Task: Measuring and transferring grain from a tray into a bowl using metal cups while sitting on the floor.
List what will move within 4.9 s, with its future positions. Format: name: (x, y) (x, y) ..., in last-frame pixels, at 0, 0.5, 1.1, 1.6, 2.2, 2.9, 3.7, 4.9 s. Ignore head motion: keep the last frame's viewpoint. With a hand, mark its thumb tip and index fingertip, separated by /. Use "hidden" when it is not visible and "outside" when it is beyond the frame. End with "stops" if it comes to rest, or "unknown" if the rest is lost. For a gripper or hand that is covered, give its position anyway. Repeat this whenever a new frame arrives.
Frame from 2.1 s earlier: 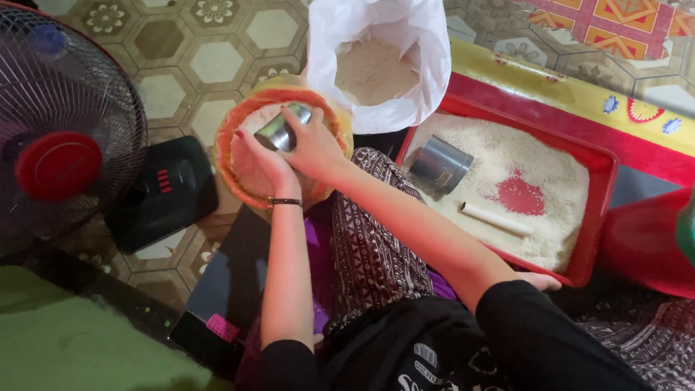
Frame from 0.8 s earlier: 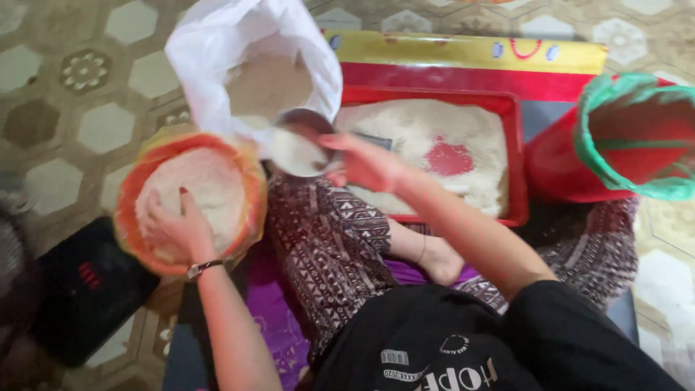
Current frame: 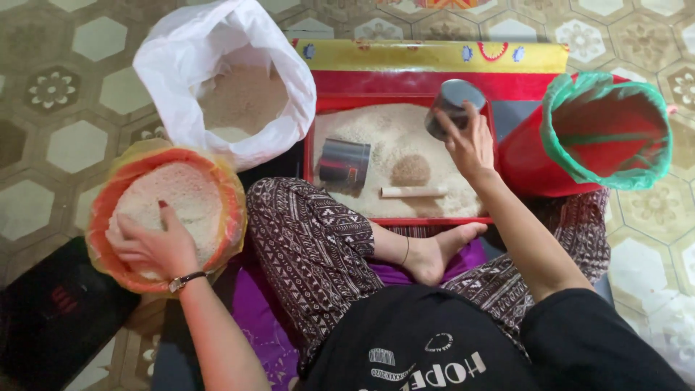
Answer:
shiny steel measuring cup: (454, 109) (315, 110) (137, 186) (163, 210) (159, 214) (135, 213) (403, 126) (166, 172)
left hand: (164, 204)/(119, 213) (178, 202)/(139, 202) (135, 225)/(116, 245) (125, 229)/(121, 238) (58, 223)/(94, 203) (106, 230)/(98, 230) (208, 200)/(163, 203) (168, 253)/(121, 225)
right hand: (456, 138)/(436, 112) (325, 108)/(331, 73) (183, 202)/(125, 206) (171, 232)/(144, 202) (147, 212)/(168, 185) (139, 205)/(156, 193) (403, 134)/(415, 106) (193, 207)/(156, 161)

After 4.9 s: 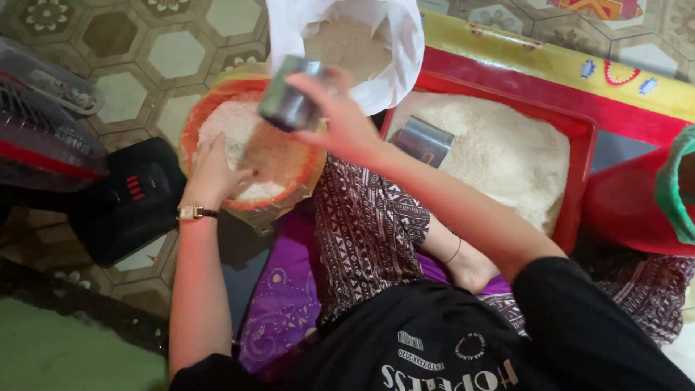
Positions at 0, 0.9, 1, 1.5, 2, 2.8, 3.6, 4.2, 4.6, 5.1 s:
shiny steel measuring cup: (293, 95) (263, 138) (261, 138) (251, 130) (255, 126) (549, 121) (361, 92) (269, 134) (267, 148) (253, 135)
left hand: (250, 174)/(219, 134) (265, 179)/(241, 157) (263, 174)/(234, 153) (218, 115)/(208, 95) (193, 139)/(209, 131) (237, 145)/(230, 133) (252, 141)/(235, 117) (276, 198)/(235, 171) (280, 175)/(242, 156) (211, 117)/(208, 104)
right hand: (300, 136)/(291, 80) (250, 160)/(264, 127) (248, 149)/(268, 121) (258, 124)/(269, 122) (267, 116)/(269, 121) (537, 154)/(551, 114) (360, 131)/(373, 69) (278, 159)/(249, 119) (256, 153)/(274, 127) (263, 128)/(270, 132)

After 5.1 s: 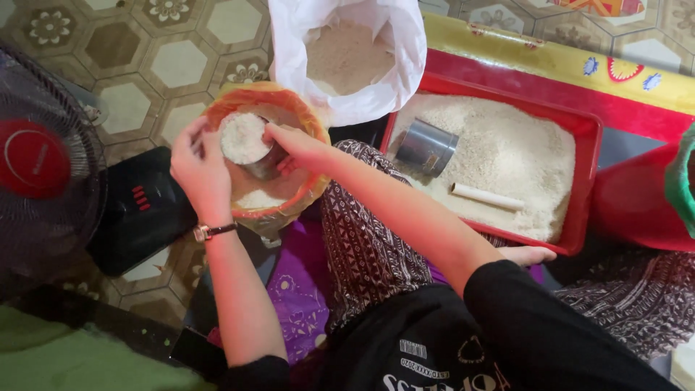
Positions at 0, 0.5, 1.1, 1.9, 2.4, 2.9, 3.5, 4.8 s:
shiny steel measuring cup: (252, 144) (249, 143) (377, 97) (541, 115) (420, 90) (255, 139) (268, 157) (290, 134)
left hand: (209, 130)/(206, 117) (226, 163)/(221, 151) (242, 161)/(236, 154) (292, 147)/(265, 120) (293, 172)/(291, 166) (250, 211)/(232, 167) (269, 192)/(246, 165) (214, 152)/(233, 144)
right hand: (262, 138)/(269, 141) (260, 137)/(263, 141) (396, 91)/(391, 99) (533, 150)/(528, 111) (411, 133)/(438, 69) (259, 147)/(250, 134) (248, 164)/(270, 136) (310, 109)/(307, 118)

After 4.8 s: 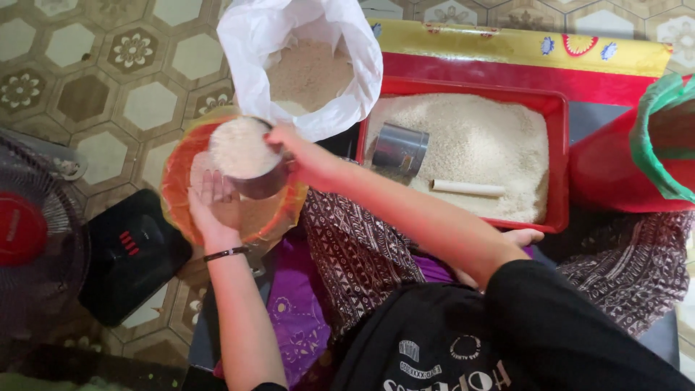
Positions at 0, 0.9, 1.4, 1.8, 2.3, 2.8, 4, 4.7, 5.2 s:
shiny steel measuring cup: (252, 157) (519, 98) (480, 81) (237, 149) (236, 162) (236, 171) (455, 104) (508, 88) (482, 124)
left hand: (187, 186)/(205, 174) (196, 186)/(213, 172) (244, 175)/(227, 157) (219, 202)/(204, 161) (249, 228)/(224, 207) (232, 183)/(210, 164) (220, 195)/(219, 187) (340, 121)/(327, 107) (421, 156)/(388, 117)
right hand: (265, 131)/(266, 139) (495, 128)/(499, 94) (452, 116)/(484, 66) (250, 181)/(220, 151) (236, 190)/(232, 174) (225, 170)/(248, 164) (466, 108)/(466, 94) (490, 126)/(484, 95) (486, 130)/(494, 126)

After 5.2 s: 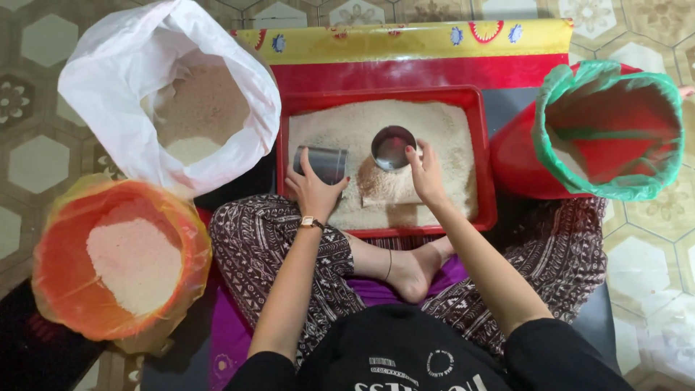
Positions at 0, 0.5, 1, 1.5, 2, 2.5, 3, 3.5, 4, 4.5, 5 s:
shiny steel measuring cup: (393, 149) (393, 150) (437, 143) (400, 151) (383, 148) (387, 154) (387, 154) (387, 154) (387, 154) (387, 154) (410, 138)
large dull gray metal cup: (320, 165) (335, 152) (339, 131) (346, 151) (327, 144) (365, 122) (325, 138) (313, 160) stops
short white tube: (391, 200) (391, 200) (391, 200) hidden hidden hidden hidden (416, 180) (395, 130) (388, 212) (397, 210)
left hand: (347, 182)/(305, 148) (357, 178)/(334, 143) (361, 165)/(341, 136) (370, 165)/(322, 141) (346, 154)/(288, 143) (383, 156)/(359, 113) (347, 149)/(294, 126) (336, 168)/(288, 151) (333, 163)/(287, 154) stops
right hand: (405, 148)/(415, 140) (393, 170)/(400, 165) (434, 162)/(437, 163) (413, 154)/(409, 162) (375, 170)/(383, 168) (406, 206)/(413, 202) (412, 204)/(411, 190) (444, 183)/(436, 165) (408, 145)/(409, 127) (406, 214)/(401, 195) (412, 162)/(412, 153)

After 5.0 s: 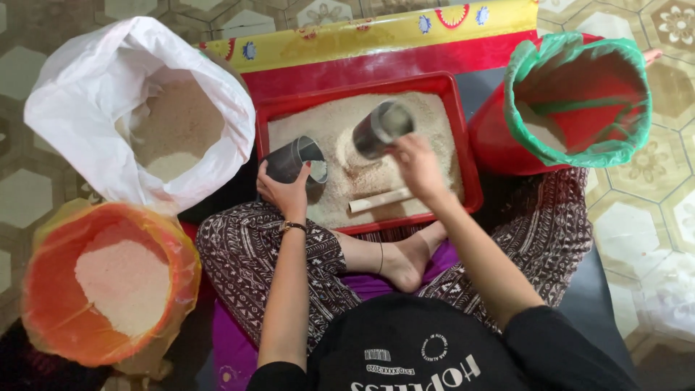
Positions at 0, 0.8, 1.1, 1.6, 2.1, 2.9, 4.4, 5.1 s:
shiny steel measuring cup: (383, 129) (440, 118) (375, 147) (365, 146) (369, 148) (369, 148) (538, 82) (372, 158)
large dull gray metal cup: (295, 163) (294, 152) (321, 148) (307, 158) (337, 123) (312, 129) (300, 161) (321, 157)
short white tube: (381, 200) (381, 200) (381, 200) (381, 200) (372, 198) (383, 146) (377, 208) (377, 208)
left hand: (311, 166)/(267, 161) (326, 163)/(280, 149) (351, 166)/(312, 140) (322, 161)/(269, 160) (361, 151)/(328, 115) (343, 142)/(292, 119) (317, 163)/(275, 160) (348, 173)/(311, 154)
right hand: (389, 153)/(388, 144) (468, 123)/(456, 126) (391, 151)/(387, 159) (356, 164)/(364, 165) (379, 205)/(377, 191) (392, 155)/(392, 140) (554, 109)/(545, 117) (386, 164)/(383, 166)

